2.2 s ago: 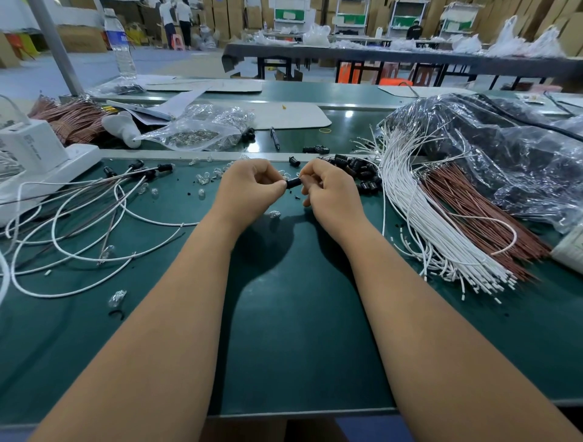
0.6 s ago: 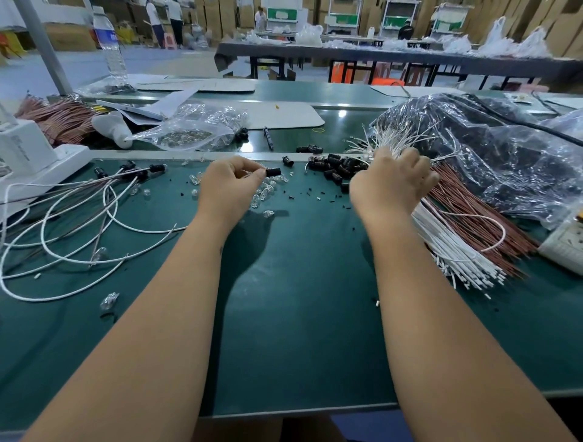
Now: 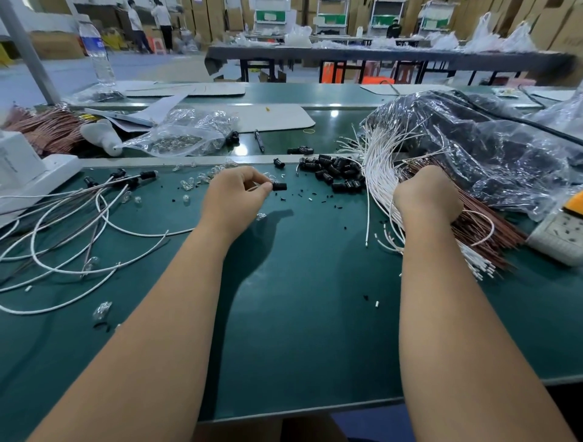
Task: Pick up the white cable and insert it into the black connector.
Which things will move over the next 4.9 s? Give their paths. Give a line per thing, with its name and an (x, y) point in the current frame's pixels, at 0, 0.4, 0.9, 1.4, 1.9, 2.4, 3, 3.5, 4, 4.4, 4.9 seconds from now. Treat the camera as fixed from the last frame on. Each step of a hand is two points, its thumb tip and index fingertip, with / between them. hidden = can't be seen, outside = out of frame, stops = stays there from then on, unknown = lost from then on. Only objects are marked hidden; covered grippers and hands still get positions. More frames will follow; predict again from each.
black connector: (280, 187) (280, 188) (260, 162) (246, 146) (273, 161) (274, 168) (273, 168) (275, 172) (280, 172) (285, 174) (270, 172)
white cable: (184, 231) (183, 232) (183, 232) (180, 231) (181, 232) (176, 234) (174, 234) (176, 233) (179, 232) (177, 233) (156, 238)
brown cable: hidden (418, 162) (291, 132) (320, 140) (336, 159) (345, 157) (347, 151) (344, 154) (347, 158) (339, 156) (321, 158)
left hand: (268, 183)/(270, 185) (269, 183)/(270, 187) (246, 160)/(250, 164) (233, 148)/(235, 148) (260, 161)/(262, 164) (260, 168)/(262, 172) (261, 168)/(265, 172) (263, 171)/(267, 176) (268, 170)/(272, 174) (276, 179)/(277, 178) (263, 172)/(263, 177)

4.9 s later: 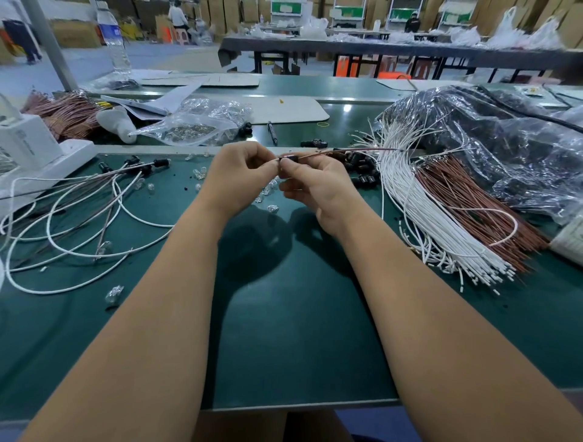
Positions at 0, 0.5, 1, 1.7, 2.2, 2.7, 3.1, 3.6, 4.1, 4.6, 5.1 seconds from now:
black connector: (283, 164) (295, 160) (298, 160) (293, 164) (288, 160) (295, 162) (295, 161) (297, 160) (290, 158) (283, 160) (275, 159)
white cable: (168, 226) (182, 209) (179, 215) (180, 218) (183, 218) (188, 217) (188, 217) (192, 216) (188, 216) (183, 219) (183, 223)
brown cable: (337, 151) (309, 156) (279, 163) (273, 171) (263, 171) (269, 175) (181, 232) (181, 234) (176, 237) (168, 242) (163, 252)
left hand: (277, 163)/(277, 169) (268, 168)/(275, 164) (285, 164)/(284, 173) (283, 167)/(282, 171) (277, 166)/(280, 178) (285, 167)/(286, 177) (284, 166)/(289, 181) (284, 164)/(288, 178) (283, 160)/(284, 171) (274, 165)/(283, 166) (266, 163)/(270, 172)
right hand: (281, 163)/(281, 163) (292, 165)/(292, 164) (286, 166)/(286, 164) (308, 156)/(307, 164) (308, 155)/(300, 159) (312, 153)/(308, 157) (312, 153)/(306, 156) (310, 156)/(307, 157) (298, 159)/(300, 162) (295, 159)/(298, 163) (273, 197)/(275, 199)

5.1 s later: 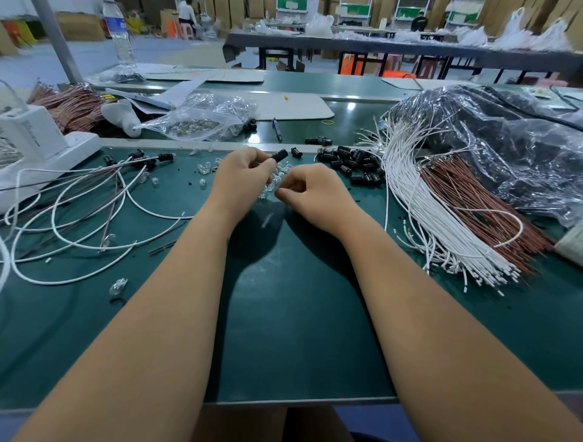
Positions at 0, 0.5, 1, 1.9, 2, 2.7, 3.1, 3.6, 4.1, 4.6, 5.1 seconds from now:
black connector: (280, 156) (293, 171) (296, 172) (299, 170) (299, 170) (298, 170) (298, 167) (289, 159) (283, 153) (295, 161) (299, 168)
brown cable: (166, 246) (175, 237) (174, 236) (177, 235) (176, 234) (173, 239) (178, 242) stops
small clear plastic cap: (277, 192) (310, 161) (308, 168) (309, 168) (309, 168) (307, 168) (307, 164) (324, 153) (315, 158) (309, 158) (310, 165)
left hand: (270, 159)/(274, 168) (282, 172)/(285, 182) (285, 173)/(289, 182) (289, 170)/(293, 182) (289, 171)/(293, 183) (290, 169)/(293, 179) (287, 169)/(295, 177) (282, 163)/(294, 168) (281, 156)/(291, 161) (285, 163)/(287, 172) (288, 167)/(291, 177)
right hand: (277, 194)/(278, 196) (315, 157)/(310, 165) (310, 162)/(309, 167) (312, 160)/(311, 166) (311, 161)/(310, 168) (309, 164)/(311, 172) (308, 160)/(307, 162) (332, 156)/(331, 156) (320, 150)/(319, 152) (313, 155)/(312, 162) (310, 160)/(314, 162)

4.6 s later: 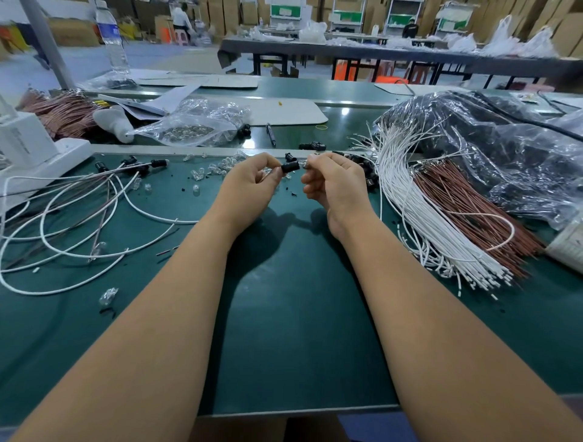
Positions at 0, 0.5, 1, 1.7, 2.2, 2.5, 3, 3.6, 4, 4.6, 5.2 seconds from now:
black connector: (290, 167) (294, 173) (291, 175) (290, 182) (299, 176) (297, 176) (299, 176) (296, 164) (297, 165) (283, 91) (133, 168)
white cable: (189, 222) (188, 221) (189, 221) (196, 220) (196, 220) (195, 218) (199, 218) (198, 219) (201, 218) (130, 171) outside
brown cable: (170, 251) (171, 250) (167, 255) (181, 242) (184, 239) (185, 236) (190, 234) (190, 235) (189, 229) (64, 159) (62, 179)
small clear plastic cap: (303, 163) (304, 171) (301, 173) (299, 180) (304, 174) hidden hidden hidden hidden hidden hidden
left hand: (279, 168)/(281, 177) (283, 173)/(286, 182) (279, 175)/(285, 183) (276, 180)/(283, 190) (293, 173)/(289, 185) (293, 175)/(293, 187) (293, 176)/(283, 196) (292, 168)/(297, 174) (293, 168)/(293, 189) (228, 94)/(234, 103) (63, 190)/(75, 193)
right hand: (308, 161)/(307, 167) (304, 166)/(309, 168) (303, 166)/(303, 173) (300, 170)/(302, 181) (308, 165)/(307, 173) (305, 167)/(306, 175) (302, 168)/(306, 177) (307, 156)/(296, 163) (303, 160)/(304, 166) (264, 178)/(270, 180) (253, 187)/(254, 193)

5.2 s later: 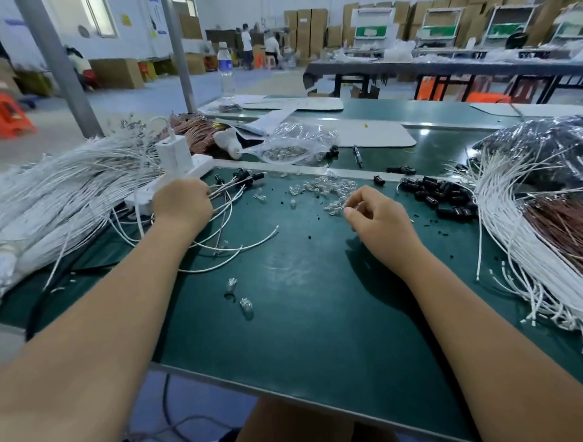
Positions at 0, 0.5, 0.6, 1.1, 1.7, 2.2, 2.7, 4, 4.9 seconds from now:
white cable: (150, 221) (192, 206) stops
brown cable: (217, 191) (171, 212) (171, 212) hidden hidden hidden hidden hidden hidden
white cable: hidden hidden hidden (499, 194) (501, 193) (435, 181) (423, 228) (409, 195) (459, 190)
black connector: hidden hidden hidden hidden hidden (440, 209) (399, 188) hidden (368, 188)
left hand: (196, 195)/(201, 198) (239, 164)/(246, 157) (287, 163)/(298, 164) (407, 217)/(426, 221) (406, 217)/(422, 222) (406, 217)/(425, 221) (397, 198)/(406, 179) (395, 200)/(404, 205) (373, 196)/(376, 172)
right hand: (346, 207)/(346, 213) (358, 202)/(358, 208) (379, 197)/(377, 202) (480, 217)/(486, 206) (494, 217)/(494, 213) (455, 211)/(442, 203) (404, 189)/(406, 189) (422, 174)/(422, 184) (412, 184)/(411, 184)

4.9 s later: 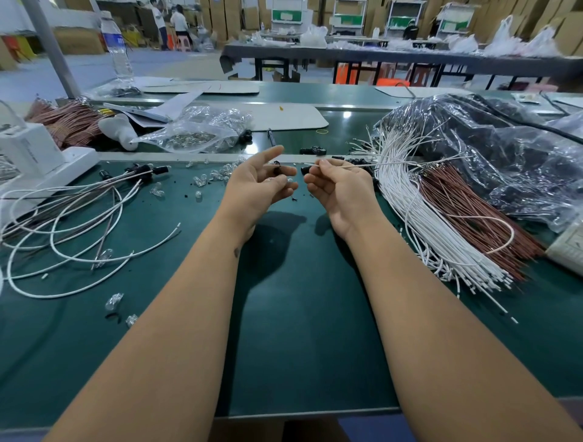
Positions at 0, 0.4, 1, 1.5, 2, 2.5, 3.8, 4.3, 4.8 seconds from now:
white cable: (360, 165) (354, 160) (360, 161) (362, 163) (356, 160) (351, 159) (292, 163) (275, 176) (275, 183)
black connector: (277, 170) (279, 173) (290, 174) (291, 165) (297, 171) (299, 173) (311, 164) (300, 171) (292, 178)
left hand: (283, 179)/(282, 153) (287, 181)/(285, 169) (282, 181)/(288, 167) (288, 173)/(284, 161) (291, 172)/(289, 167) (291, 173)/(289, 170) (216, 169)/(230, 158) (254, 182)/(266, 185) (288, 182)/(291, 173)
right hand: (319, 163)/(316, 163) (307, 169)/(305, 169) (307, 169)/(301, 174) (313, 159)/(310, 167) (315, 152)/(303, 174) (319, 149)/(285, 164) (312, 162)/(311, 161) (299, 172)/(299, 168) (291, 175)/(290, 176)

